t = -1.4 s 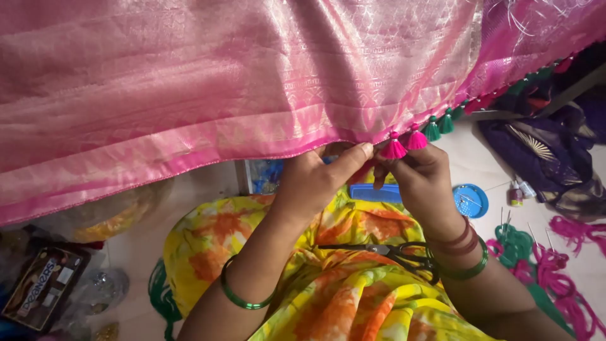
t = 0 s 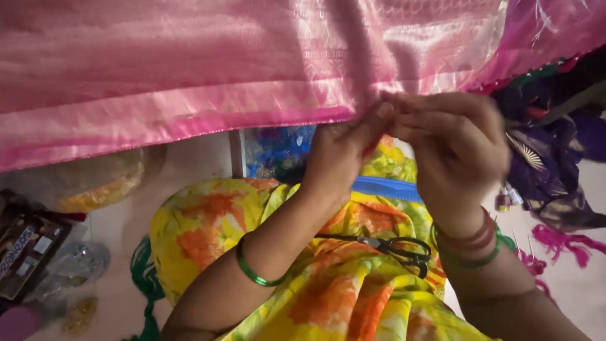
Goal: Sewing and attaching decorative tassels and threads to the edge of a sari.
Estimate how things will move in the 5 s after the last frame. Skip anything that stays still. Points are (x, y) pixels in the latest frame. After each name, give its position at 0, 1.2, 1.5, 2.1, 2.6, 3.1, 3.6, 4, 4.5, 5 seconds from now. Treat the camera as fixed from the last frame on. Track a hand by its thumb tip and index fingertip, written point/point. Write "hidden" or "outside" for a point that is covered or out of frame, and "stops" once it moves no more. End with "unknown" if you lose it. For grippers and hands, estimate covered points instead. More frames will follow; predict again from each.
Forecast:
pink thread bundle with needle: (377, 140) (466, 99) (430, 158) (371, 129) (372, 127) (371, 137) (372, 164) (386, 153) (376, 149) (372, 131)
left hand: (384, 116)/(395, 121) (376, 124)/(384, 116) (371, 138)/(380, 117) (366, 127)/(378, 135) (347, 116)/(356, 113) (369, 137)/(366, 134) (382, 116)/(380, 120) (380, 117)/(385, 117) (376, 140)/(386, 123) (365, 125)/(378, 129)
right hand: (403, 120)/(413, 120) outside/(595, 78) (533, 171)/(512, 174) (415, 117)/(380, 113) (373, 130)/(361, 132) (383, 116)/(374, 120) (387, 148)/(361, 161) (400, 157)/(376, 171) (368, 182)/(358, 195) (382, 115)/(371, 117)

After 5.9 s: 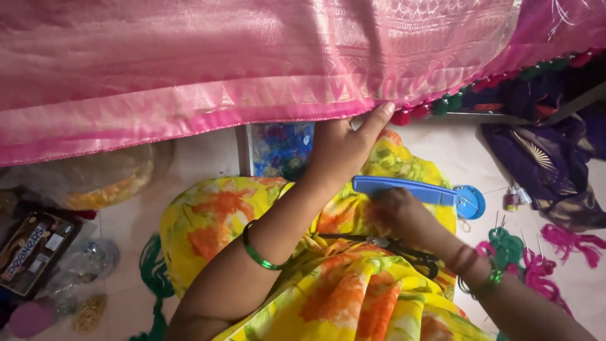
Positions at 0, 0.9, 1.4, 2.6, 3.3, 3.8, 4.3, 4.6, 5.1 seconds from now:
pink thread bundle with needle: hidden (376, 124) (376, 136) (368, 134) (384, 125) (380, 125) (377, 139) (373, 144) (387, 125)
blue plastic comb: (405, 189) (452, 154) (466, 151) (384, 212) (376, 218) stops
left hand: (390, 108)/(383, 91) (389, 103)/(383, 110) (388, 104)/(392, 126) (380, 105)/(374, 134) (385, 130)/(374, 119) (383, 121)/(383, 113) (390, 114)/(389, 123) (379, 124)/(378, 119) (388, 111)/(389, 113)
right hand: (378, 219)/(373, 204) (428, 157)/(418, 146) (431, 157)/(419, 151) (385, 224)/(365, 204) (393, 114)/(380, 122) (403, 100)/(379, 104) (388, 125)/(384, 117) (397, 99)/(386, 97) (404, 116)/(387, 111)

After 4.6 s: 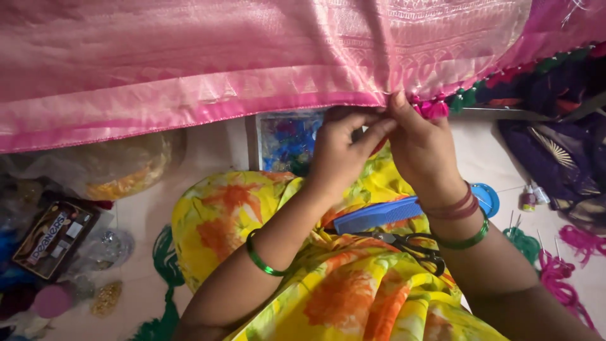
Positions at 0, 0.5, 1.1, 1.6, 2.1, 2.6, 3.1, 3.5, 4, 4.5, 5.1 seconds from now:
pink silk sari: (306, 54) (311, 55) (308, 55) (310, 52) (312, 41) (304, 46) (299, 50) (301, 51) stops
pink thread bundle with needle: (381, 142) (395, 124) (392, 121) (382, 134) (400, 140) (369, 140) (374, 129) (385, 133) (384, 146) (389, 131) (390, 130)
thin metallic thread: hidden hidden hidden hidden hidden hidden (572, 56) (414, 118) (446, 117) (435, 115) (417, 124)
left hand: (387, 122)/(387, 117) (397, 109)/(398, 111) (395, 110)/(397, 115) (386, 108)/(367, 97) (394, 109)/(399, 111) (386, 110)/(389, 108) (386, 109)/(390, 106) (396, 115)/(397, 116) (385, 107)/(395, 112) (391, 110)/(398, 118) (391, 111)/(401, 119)
right hand: (406, 97)/(395, 95) (413, 115)/(396, 110) (394, 118)/(382, 112) (398, 106)/(382, 116) (428, 123)/(425, 127) (588, 34)/(605, 10) (594, 60)/(579, 63) (431, 127)/(434, 128) (520, 159)/(515, 156) (476, 137)/(472, 130) (405, 178)/(415, 143)

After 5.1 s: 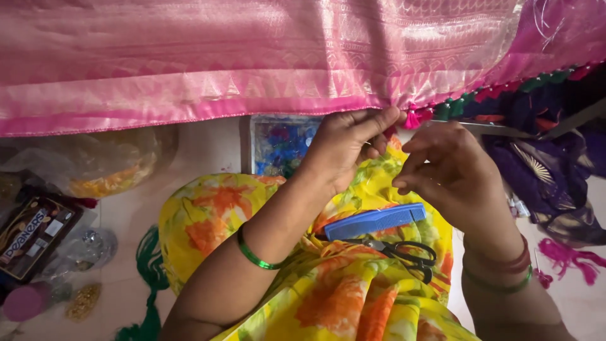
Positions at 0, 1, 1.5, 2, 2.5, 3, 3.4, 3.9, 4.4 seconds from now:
pink thread bundle with needle: (388, 134) (378, 157) (371, 142) (352, 118) (362, 151) (362, 143) (357, 124) (361, 126) (383, 128)
thin metallic thread: (415, 128) (411, 114) (391, 108) (390, 111) (388, 115) (391, 119) (379, 114) (384, 107) (395, 122)
left hand: (390, 115)/(399, 123) (408, 131)/(394, 144) (393, 126)/(389, 124) (372, 109)/(374, 101) (379, 114)/(377, 117) (383, 119)/(383, 115) (381, 122)/(382, 113) (376, 118)/(372, 114) (381, 131)/(382, 121)
right hand: (402, 180)/(414, 146) (435, 100)/(432, 94) (419, 91)/(403, 88) (376, 79)/(365, 73) (402, 80)/(411, 80) (407, 129)/(397, 121) (400, 118)/(375, 109) (393, 85)/(392, 70) (426, 134)/(410, 126)

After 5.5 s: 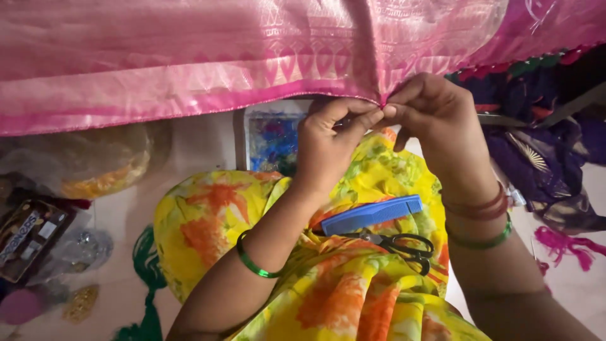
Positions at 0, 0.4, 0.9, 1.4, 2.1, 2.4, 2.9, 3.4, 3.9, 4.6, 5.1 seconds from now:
pink thread bundle with needle: (380, 116) (365, 120) (376, 115) (374, 111) (370, 121) (361, 128) (361, 123) (378, 139) (384, 115) (377, 126) (377, 129)
thin metallic thread: (383, 109) (375, 118) (376, 114) (376, 120) (394, 118) (393, 113) (367, 118) (389, 117) (389, 117) (390, 115) (383, 113)
left hand: (377, 116)/(372, 110) (377, 118)/(365, 115) (381, 125)/(371, 121) (375, 117)/(366, 116) (387, 126)/(382, 116) (389, 126)/(381, 117) (377, 122)/(375, 118) (385, 130)/(384, 125) (389, 145)/(393, 131) (370, 118)/(373, 104) (363, 109)/(356, 109)
right hand: (392, 106)/(393, 105) (388, 107)/(382, 108) (389, 111)/(387, 109) (383, 109)/(382, 107) (405, 134)/(400, 129) (414, 106)/(405, 103) (392, 117)/(381, 106) (402, 114)/(404, 114) (396, 129)/(394, 127) (405, 127)/(407, 120) (413, 122)/(399, 117)

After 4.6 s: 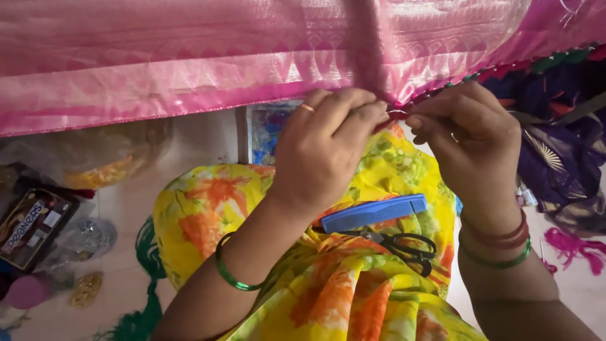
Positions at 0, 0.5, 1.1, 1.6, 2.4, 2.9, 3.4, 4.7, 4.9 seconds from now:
pink silk sari: (299, 49) (301, 42) (296, 47) (298, 45) (299, 44) (300, 40) (309, 35) (309, 33) (309, 30)
pink thread bundle with needle: (383, 122) (383, 125) (382, 131) (380, 136) (384, 126) (387, 120) stops
thin metallic thread: (397, 112) (390, 109) (402, 106) (394, 106) (414, 118) (401, 96) (392, 100) (389, 108) (396, 109)
left hand: (376, 114)/(379, 99) (369, 105)/(361, 105) (391, 119)/(399, 107) (386, 104)/(379, 109) (409, 127)/(401, 123) (332, 67)/(336, 76) (366, 100)/(359, 104) stops
right hand: (413, 124)/(415, 116) (422, 119)/(407, 113) (418, 112)/(418, 105) (404, 102)/(414, 99) (425, 119)/(428, 111) (466, 114)/(482, 111) (420, 110)/(423, 109) (404, 114)/(410, 112) (407, 121)/(417, 114)

